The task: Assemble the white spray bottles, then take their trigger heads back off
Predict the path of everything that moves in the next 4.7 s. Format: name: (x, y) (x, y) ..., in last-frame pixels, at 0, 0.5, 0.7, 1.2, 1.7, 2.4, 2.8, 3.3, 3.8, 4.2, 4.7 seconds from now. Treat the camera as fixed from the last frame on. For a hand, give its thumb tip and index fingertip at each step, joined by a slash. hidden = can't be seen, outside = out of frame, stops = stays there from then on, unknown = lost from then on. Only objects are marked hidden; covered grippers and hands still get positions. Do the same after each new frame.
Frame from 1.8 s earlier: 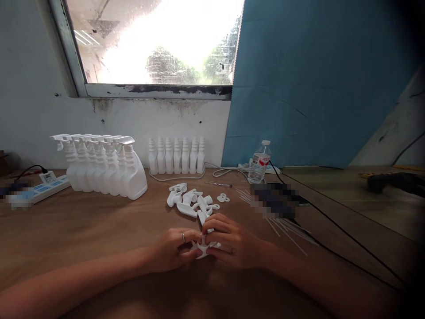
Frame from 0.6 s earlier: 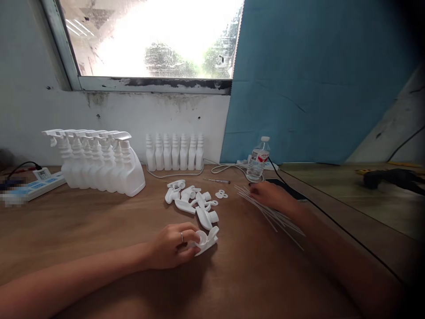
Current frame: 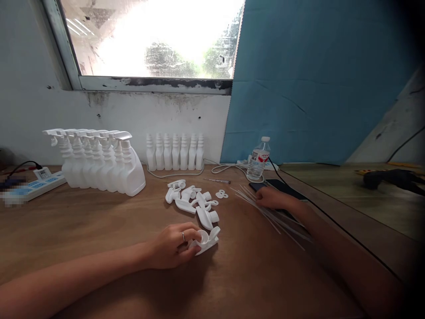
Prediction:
white trigger spray head: (207, 240) (207, 239) (207, 240) (207, 240) (207, 241) (205, 241) (205, 242) (205, 242) (204, 244) (202, 227) (264, 166)
thin white dip tube: hidden (247, 166) (245, 176) (234, 186) (234, 180) (218, 203) (216, 206) (195, 179) (200, 193) (177, 170) (241, 131)
left hand: (197, 249)/(200, 246) (198, 251)/(203, 231) (199, 252)/(206, 235) (199, 252)/(207, 233) (199, 252)/(207, 232) (199, 252)/(208, 233) (199, 252)/(208, 236) (199, 252)/(204, 240) (199, 252)/(205, 241) (199, 232)/(200, 217) (226, 158)/(223, 151)
right hand: (260, 203)/(265, 205) (226, 197)/(221, 193) (215, 211)/(212, 210) (210, 219)/(206, 221) (213, 215)/(208, 218) (211, 227)/(205, 231) (210, 230)/(206, 235) (202, 231)/(205, 234) (203, 232)/(208, 240) (210, 217)/(204, 202) (266, 163)/(266, 164)

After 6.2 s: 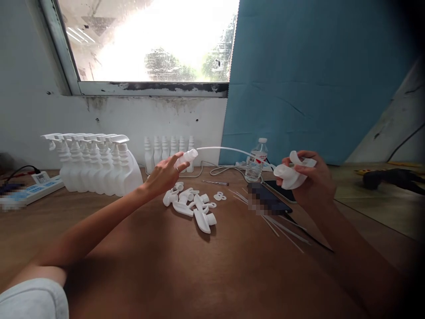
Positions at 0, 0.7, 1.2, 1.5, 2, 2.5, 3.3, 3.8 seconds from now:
white trigger spray head: (294, 172) (261, 148) (203, 154) (197, 156) (188, 161) (183, 162) stops
white plastic spray bottle body: (179, 165) (192, 190) (191, 216) (191, 217) (184, 221) (181, 223) stops
thin white dip tube: (236, 150) (233, 169) hidden hidden hidden hidden hidden hidden
left hand: (176, 170)/(187, 164) (190, 204)/(205, 193) (198, 221)/(203, 200) (192, 205)/(184, 182) (191, 152)/(189, 154) (186, 158)/(179, 161) (187, 160)/(178, 161) (187, 162)/(180, 162)
right hand: (294, 167)/(299, 158) (261, 159)/(261, 146) (205, 168)/(205, 155) (195, 168)/(199, 162) (191, 173)/(184, 163) (185, 180)/(178, 179) (189, 175)/(179, 179) (178, 180)/(178, 176)

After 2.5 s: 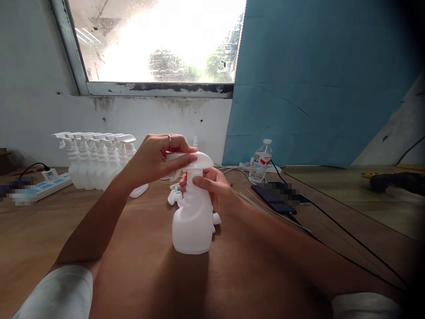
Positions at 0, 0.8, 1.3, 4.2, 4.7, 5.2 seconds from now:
white trigger spray head: (195, 162) (191, 159) (195, 159) (34, 145) (40, 146) (53, 149)
white plastic spray bottle body: (193, 219) (191, 220) (193, 220) (55, 182) (60, 182) (67, 183)
left hand: (195, 158)/(187, 161) (196, 160)/(187, 161) (196, 162)/(189, 162) (70, 164)/(41, 167) unknown
right hand: (194, 179)/(186, 178) (199, 174)/(188, 178) (188, 179)/(186, 176) (300, 113)/(291, 106) (297, 115)/(284, 108) (232, 177)/(231, 179)

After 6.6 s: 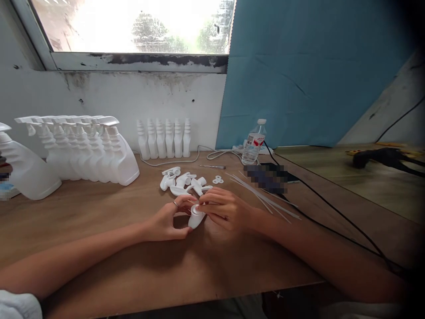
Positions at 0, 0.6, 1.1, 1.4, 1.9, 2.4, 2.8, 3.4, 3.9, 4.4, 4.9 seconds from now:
thin white dip tube: hidden hidden hidden hidden hidden hidden (270, 182) (236, 154) (229, 165) (232, 167) (226, 164)
left hand: (190, 230)/(197, 203) (193, 236)/(200, 214) (194, 234)/(199, 218) (193, 232)/(197, 218) (193, 234)/(198, 217) (192, 235)/(201, 212) (192, 235)/(201, 213) (191, 234)/(199, 205) (194, 238)/(203, 208) (195, 238)/(204, 208) (195, 239)/(207, 210)
right hand: (208, 210)/(198, 212) (204, 218)/(199, 217) (204, 217)/(199, 218) (202, 218)/(195, 213) (213, 190)/(205, 187) (256, 199)/(265, 195) (256, 192)/(264, 193) (233, 169)/(234, 167) (213, 190)/(211, 193) (204, 200)/(207, 207) (198, 205)/(204, 213)

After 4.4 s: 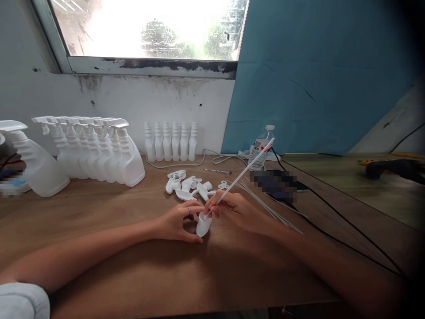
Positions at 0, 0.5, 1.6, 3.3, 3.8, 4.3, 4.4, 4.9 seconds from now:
white trigger spray head: (204, 223) (203, 224) (203, 224) (257, 183) (306, 153) (363, 136) (356, 142) (257, 128)
white plastic spray bottle body: (193, 143) (193, 143) (193, 143) (193, 142) (197, 142) (183, 154) (182, 156) (205, 197)
thin white dip tube: (242, 174) (236, 171) (225, 174) hidden (254, 147) (272, 130) (263, 136) hidden
left hand: (201, 245)/(211, 214) (202, 246)/(214, 216) (203, 245)/(211, 220) (204, 141)/(203, 131) (205, 136)/(204, 129) (186, 157)/(198, 154) (183, 159)/(198, 157) (213, 201)/(220, 190)
right hand: (212, 206)/(215, 213) (206, 211)/(212, 219) (202, 213)/(207, 217) (244, 178)/(261, 169) (273, 157)/(313, 140) (344, 143)/(355, 135) (326, 146)/(346, 137) (235, 146)/(234, 141)

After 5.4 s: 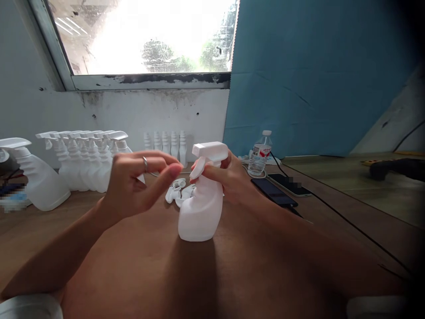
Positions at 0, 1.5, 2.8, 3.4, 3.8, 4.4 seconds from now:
white trigger spray head: (209, 155) (194, 159) (167, 165) (31, 147) (25, 147) (31, 147)
white plastic spray bottle body: (201, 209) (193, 213) (177, 220) (62, 188) (56, 185) (58, 187)
left hand: (182, 170)/(182, 183) (201, 155)/(194, 154) (163, 234)/(165, 216) (65, 194)/(49, 196) (63, 190)/(46, 193) (115, 202)/(112, 197)
right hand: (198, 169)/(199, 165) (191, 178)/(190, 177) (190, 190)/(178, 160) (264, 172)/(261, 172) (254, 182)/(253, 185) (254, 196)/(256, 201)

